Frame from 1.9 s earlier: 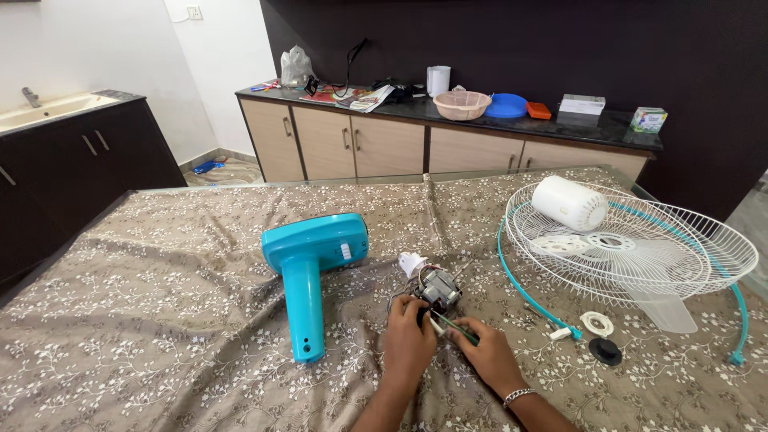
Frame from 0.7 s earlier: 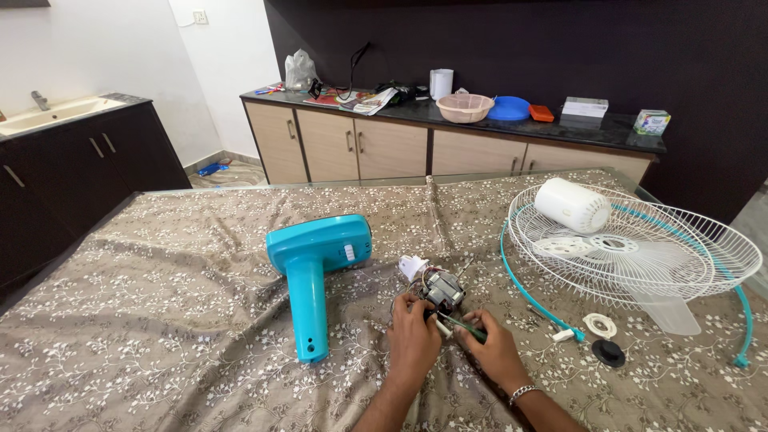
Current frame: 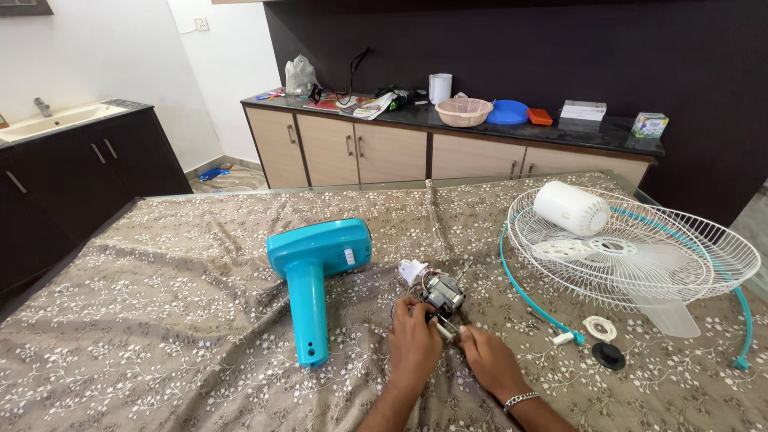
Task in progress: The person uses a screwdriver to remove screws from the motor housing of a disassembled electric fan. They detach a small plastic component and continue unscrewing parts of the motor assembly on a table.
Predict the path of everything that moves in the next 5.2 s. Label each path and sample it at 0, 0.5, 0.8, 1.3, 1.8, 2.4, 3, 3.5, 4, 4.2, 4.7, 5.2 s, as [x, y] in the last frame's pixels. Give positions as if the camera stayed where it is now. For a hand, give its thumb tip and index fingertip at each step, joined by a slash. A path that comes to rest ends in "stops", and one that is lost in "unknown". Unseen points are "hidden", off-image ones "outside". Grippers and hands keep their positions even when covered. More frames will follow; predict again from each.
green-handled screwdriver: [456, 331] [461, 331] [462, 333] [460, 328] [466, 328] [463, 328] [465, 329] [467, 331] [465, 333] [470, 325] stops
right hand: [462, 327]/[466, 341] [459, 337]/[463, 335] [457, 337]/[458, 327] [455, 333]/[450, 324] [466, 330]/[464, 331] [466, 329]/[463, 334] [467, 331]/[466, 332] [462, 333]/[468, 336] [462, 340]/[465, 339] [466, 329]/[471, 324] [466, 327]/[467, 330] [466, 329]/[465, 325]

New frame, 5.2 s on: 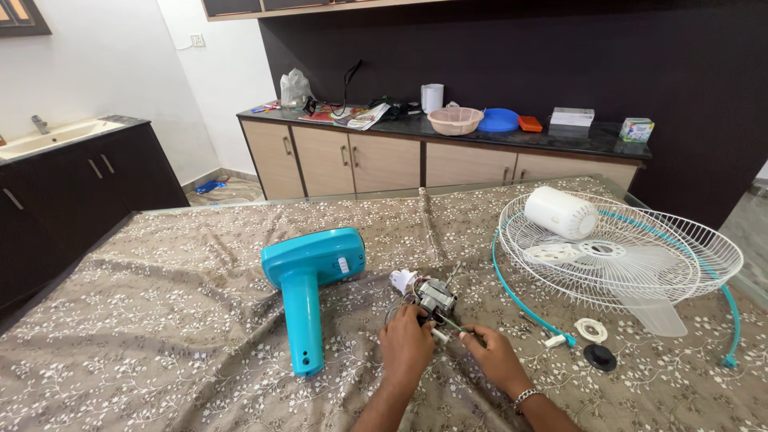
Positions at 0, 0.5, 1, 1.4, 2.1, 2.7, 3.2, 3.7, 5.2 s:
right hand: [463, 336]/[462, 332] [461, 340]/[461, 338] [458, 342]/[458, 339] [454, 342]/[456, 339] [456, 341]/[456, 340] [460, 339]/[457, 342] [456, 336]/[460, 343] [459, 335]/[459, 357] [449, 344]/[456, 348]

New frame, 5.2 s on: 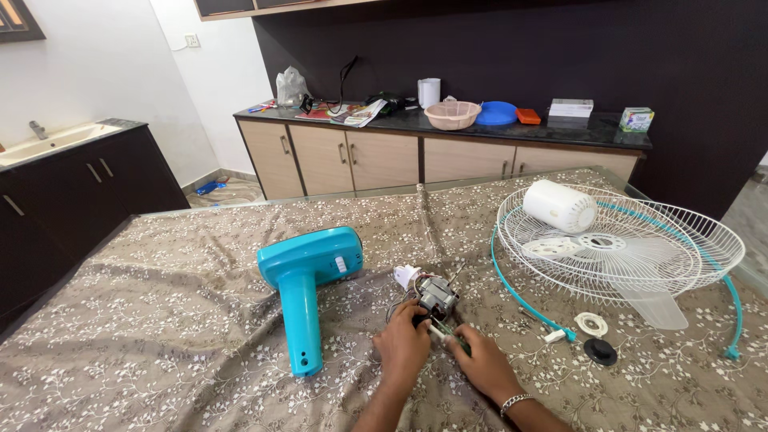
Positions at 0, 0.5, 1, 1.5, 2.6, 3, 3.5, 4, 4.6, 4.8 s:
green-handled screwdriver: [456, 338] [457, 334] [456, 333] [457, 332] [470, 327] [480, 322] [468, 320] [467, 330] stops
left hand: [426, 323]/[423, 316] [426, 322]/[423, 316] [424, 321]/[421, 315] [425, 320]/[422, 314] [431, 324]/[419, 307] [431, 323]/[413, 305] [430, 323]/[416, 309] [419, 313]/[410, 300] [417, 311]/[413, 305] [415, 310]/[412, 309]
right hand: [449, 341]/[456, 345] [453, 336]/[458, 338] [453, 338]/[457, 336] [447, 336]/[455, 329] [461, 325]/[465, 323] [471, 323]/[475, 323] [465, 324]/[465, 310] [459, 333]/[459, 323] stops

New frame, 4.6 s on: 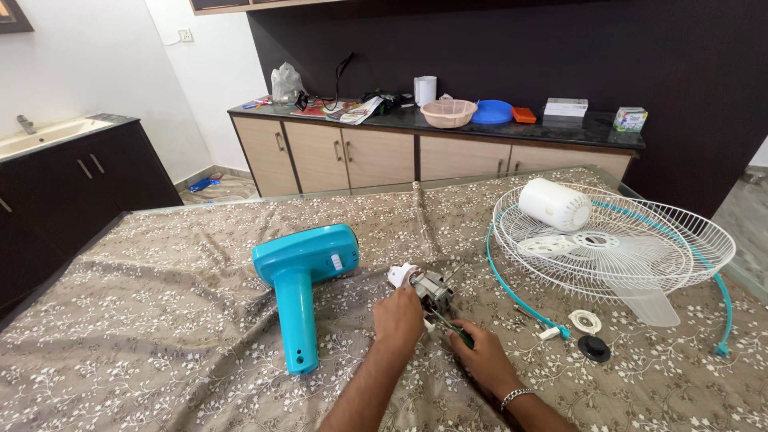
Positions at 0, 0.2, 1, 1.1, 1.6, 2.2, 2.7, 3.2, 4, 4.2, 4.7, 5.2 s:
left hand: [412, 309]/[409, 303] [410, 308]/[408, 307] [418, 312]/[411, 304] [419, 312]/[411, 305] [423, 318]/[415, 310] stops

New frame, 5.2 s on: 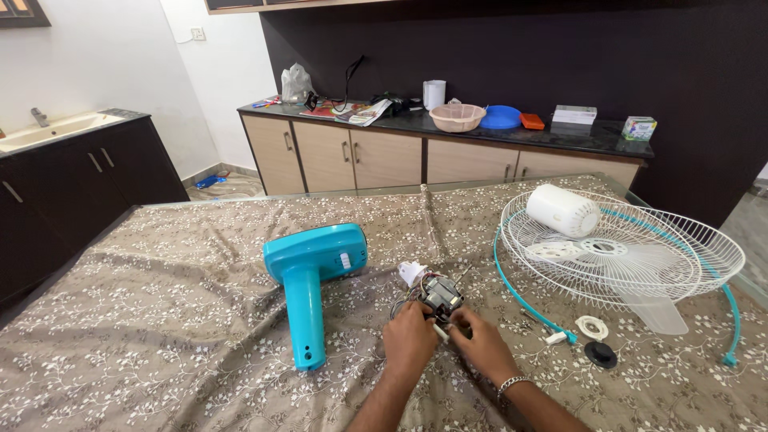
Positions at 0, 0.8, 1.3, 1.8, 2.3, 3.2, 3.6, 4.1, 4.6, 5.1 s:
green-handled screwdriver: [461, 326] [454, 317] [457, 310] [453, 315] [458, 311] [446, 315] [449, 312] [446, 314] [452, 306] [524, 308]
right hand: [448, 325]/[452, 320] [439, 318]/[448, 322] [440, 315]/[445, 314] [438, 314]/[444, 318] [439, 319]/[445, 314] [437, 321]/[447, 322] [438, 317]/[447, 319] [434, 317]/[444, 316] [443, 319]/[449, 313] [516, 313]/[520, 312]

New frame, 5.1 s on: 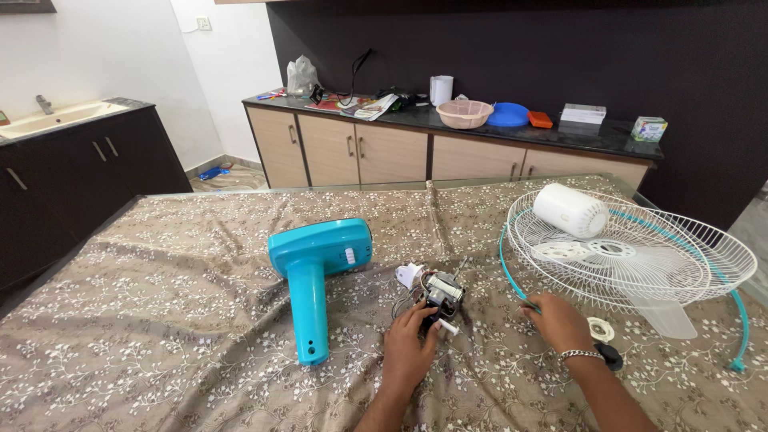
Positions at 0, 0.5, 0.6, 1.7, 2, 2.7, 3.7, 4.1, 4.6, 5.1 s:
green-handled screwdriver: [529, 306] [521, 314] [518, 316] [465, 320] [464, 316] [476, 316] [505, 326] [509, 324] [504, 330] [501, 340]
white plastic shaft with black gearbox cover: [444, 324] [445, 324] [441, 322] [441, 310] [441, 310] [451, 311] [472, 327] [479, 317] [475, 319] [479, 327]
left hand: [436, 325]/[432, 312] [441, 336]/[431, 308] [440, 337]/[427, 303] [433, 326]/[430, 294] [435, 329]/[430, 294] [440, 331]/[441, 295] [462, 333]/[461, 320] [454, 322]/[448, 321] [471, 331]/[470, 323] [469, 334]/[463, 326]
right hand: [521, 311]/[525, 310] [509, 317]/[514, 315] [508, 320]/[513, 319] [444, 324]/[449, 311] [448, 322]/[451, 314] [455, 320]/[463, 319] [486, 321]/[483, 328] [486, 321]/[486, 320] [483, 331]/[485, 327] [495, 321]/[486, 326]

